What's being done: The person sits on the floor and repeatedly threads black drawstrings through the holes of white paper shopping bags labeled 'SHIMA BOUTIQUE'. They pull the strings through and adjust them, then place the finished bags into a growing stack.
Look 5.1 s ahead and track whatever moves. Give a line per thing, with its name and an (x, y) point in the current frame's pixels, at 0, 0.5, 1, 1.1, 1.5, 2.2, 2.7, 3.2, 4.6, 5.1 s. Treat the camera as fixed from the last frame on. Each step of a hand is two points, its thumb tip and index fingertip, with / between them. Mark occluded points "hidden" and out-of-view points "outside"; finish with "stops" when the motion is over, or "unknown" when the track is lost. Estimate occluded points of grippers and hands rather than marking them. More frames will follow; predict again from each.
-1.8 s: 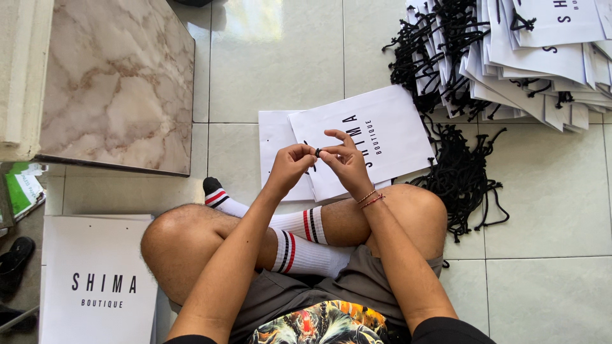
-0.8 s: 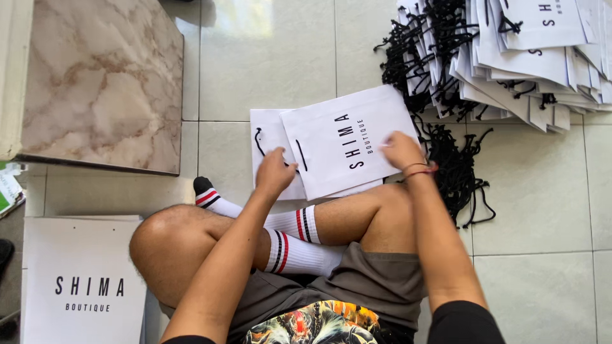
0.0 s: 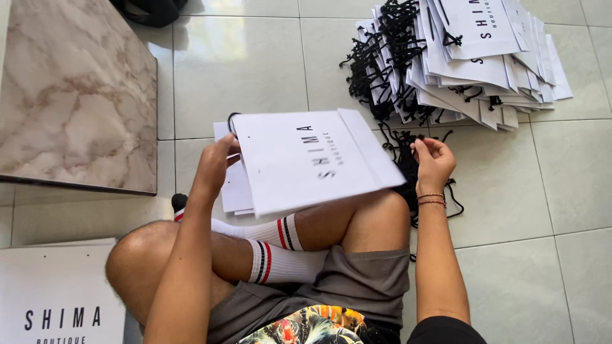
black drawstring: (232, 124) (244, 134) stops
black drawstring: (415, 153) (316, 168) (319, 181) (319, 180) (320, 181) (327, 181) (323, 181) (321, 178) (295, 162) (296, 165)
left hand: (234, 136)/(249, 145) (262, 171)/(252, 170) (284, 168)/(282, 162) (282, 167)/(279, 161) (276, 165)/(269, 155) (278, 166)/(274, 152) (277, 154)/(278, 154) (273, 157)/(269, 162) (287, 161)/(286, 160) (278, 157)/(281, 158)
right hand: (416, 141)/(423, 141) (299, 157)/(293, 151) (280, 169)/(282, 166) (278, 170)/(281, 165) (277, 169)/(276, 163) (283, 151)/(283, 154) (281, 161)/(279, 155) (281, 163)/(274, 155) (285, 162)/(281, 154) (284, 157)/(281, 154)

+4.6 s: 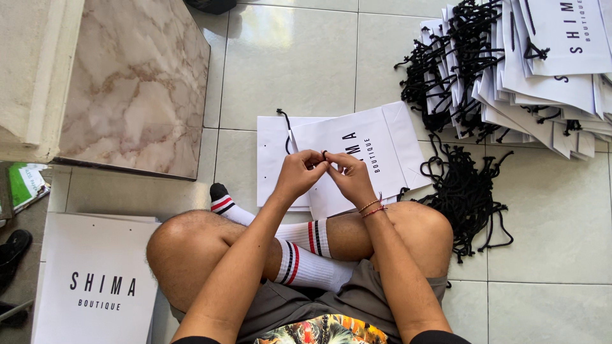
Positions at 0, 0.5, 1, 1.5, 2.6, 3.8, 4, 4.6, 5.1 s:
black drawstring: (335, 164) (336, 168) (336, 164) (335, 161) (327, 159) stops
left hand: (327, 162)/(325, 162) (317, 157)/(321, 159) (327, 163)/(327, 161) (332, 161)/(332, 156) (320, 150)/(324, 158) (319, 164)/(308, 157) (309, 171)/(302, 167) (313, 175)/(310, 173) (312, 176)/(314, 175)
right hand: (324, 163)/(322, 154) (324, 159)/(323, 155) (332, 157)/(331, 155) (319, 166)/(324, 152) (329, 169)/(336, 150) (324, 167)/(322, 163) (321, 173)/(320, 172) (319, 178)/(319, 177) (320, 181)/(314, 176)

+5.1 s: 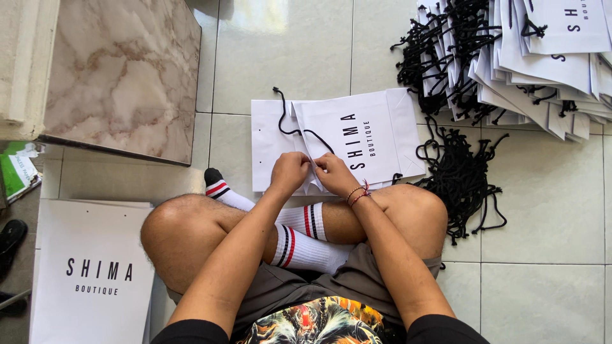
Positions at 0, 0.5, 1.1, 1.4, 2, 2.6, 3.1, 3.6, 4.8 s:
white SHIMA paper bag: (360, 140) (360, 138) (360, 140) (360, 140) (360, 140) (360, 140) (361, 140) (355, 144) (328, 121)
black drawstring: (283, 114) (283, 114) (283, 114) (283, 114) (283, 114) (283, 114) (283, 114) (282, 130) (264, 123)
black drawstring: (322, 141) (320, 145) (313, 154) (311, 153) (314, 151) (319, 145) (301, 167) (300, 174) (293, 157)
left hand: (307, 163)/(309, 162) (308, 165)/(308, 164) (311, 156)/(318, 153) (313, 146)/(313, 144) (314, 149)/(318, 150) (321, 150)/(320, 149) (295, 148)/(285, 140) (296, 144)/(296, 147) (283, 140)/(277, 134)
right hand: (314, 168)/(309, 163) (315, 168)/(312, 154) (316, 154)/(316, 145) (322, 148)/(316, 138) (317, 149)/(319, 146) (325, 146)/(325, 144) (316, 169)/(317, 148) (321, 172)/(310, 163) (333, 162)/(341, 155)

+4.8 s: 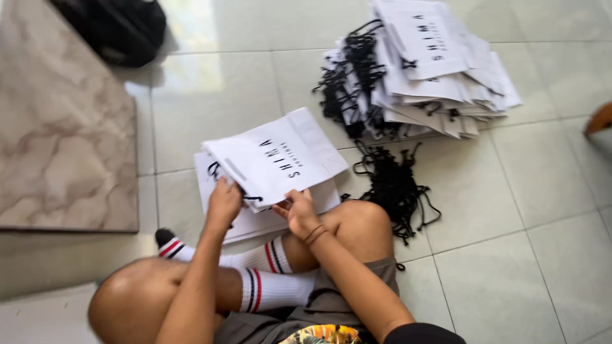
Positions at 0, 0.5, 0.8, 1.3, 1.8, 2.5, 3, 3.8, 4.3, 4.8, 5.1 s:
white SHIMA paper bag: (275, 159) (407, 45) (470, 50) (470, 50) hidden hidden hidden hidden hidden hidden hidden
white SHIMA paper bag: (268, 187) (268, 187) (266, 184) (276, 179) (298, 187) (298, 187) (298, 187) (309, 184) stops
black drawstring: (214, 170) (315, 60) hidden hidden hidden hidden hidden hidden hidden hidden hidden
black drawstring: (249, 197) (340, 71) hidden hidden hidden hidden hidden hidden hidden hidden hidden
black drawstring: hidden hidden hidden (365, 158) (280, 206) (304, 178) (306, 180) (310, 179) (309, 180) (303, 180) (299, 180)
left hand: (236, 183)/(230, 179) (218, 168)/(209, 171) (230, 208)/(207, 199) (228, 189)/(215, 179) (272, 182)/(272, 176) (270, 196)/(268, 192) (262, 196)/(254, 187) (264, 189)/(260, 180) (261, 179)/(265, 180) (258, 185)/(257, 185) (259, 191)/(255, 183)
right hand: (286, 194)/(293, 186) (424, 110)/(435, 102) (354, 170)/(352, 162) (362, 161)/(361, 161) (277, 185)/(268, 182) (271, 204)/(263, 184) (267, 194)/(264, 191) (269, 180)/(270, 181) (270, 187)/(265, 182) (267, 188)/(263, 180) (269, 188)/(264, 177)

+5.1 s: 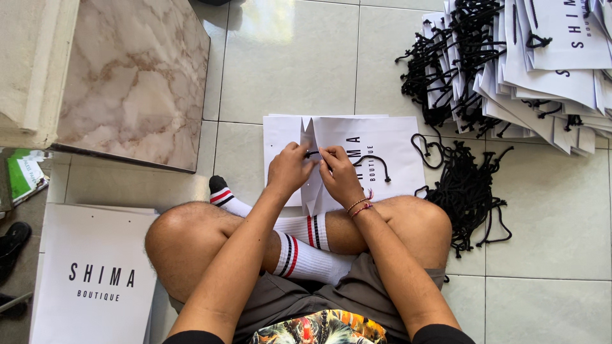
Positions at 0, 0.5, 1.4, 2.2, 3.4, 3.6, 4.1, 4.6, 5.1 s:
black drawstring: (356, 160) (319, 159) (323, 162) (327, 168) (326, 152) (328, 149) (327, 149) (333, 150) (335, 149)
left hand: (312, 162)/(309, 152) (310, 151)/(316, 158) (316, 161)/(319, 165) (327, 162)/(325, 160) (326, 145)/(330, 158) (330, 167)/(329, 162) (320, 164)/(317, 153) (307, 177)/(303, 172) (314, 175)/(313, 173)
right hand: (322, 160)/(319, 148) (320, 164)/(323, 139) (323, 164)/(325, 167) (330, 154)/(328, 154) (322, 169)/(324, 163) (329, 165)/(330, 163) (324, 169)/(324, 163) (318, 177)/(320, 178) (319, 176)/(321, 178)

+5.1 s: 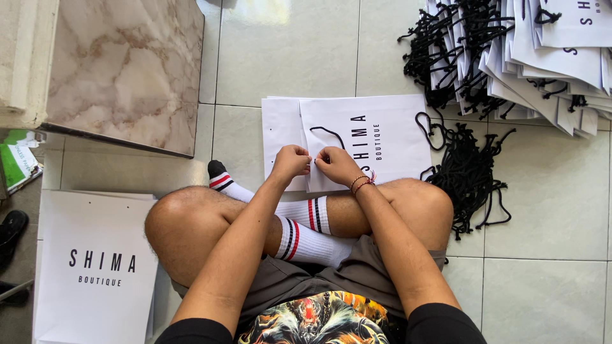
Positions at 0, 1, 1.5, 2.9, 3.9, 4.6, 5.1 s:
white SHIMA paper bag: (366, 143) (364, 141) (364, 140) (365, 140) (365, 140) (368, 136) (317, 110)
black drawstring: (332, 133) (329, 132) (331, 132) (316, 148) (323, 143) (293, 137) (246, 83)
left hand: (311, 160)/(309, 158) (311, 161)/(309, 163) (314, 164)/(308, 157) (315, 153)/(315, 156) (323, 142)/(324, 139) (322, 150)/(319, 141) (269, 115)/(269, 122)
right hand: (316, 160)/(318, 163) (322, 161)/(316, 157) (321, 159)/(316, 156) (319, 155)/(323, 155) (331, 137)/(332, 137) (434, 141)/(435, 139) (459, 122)/(468, 106)

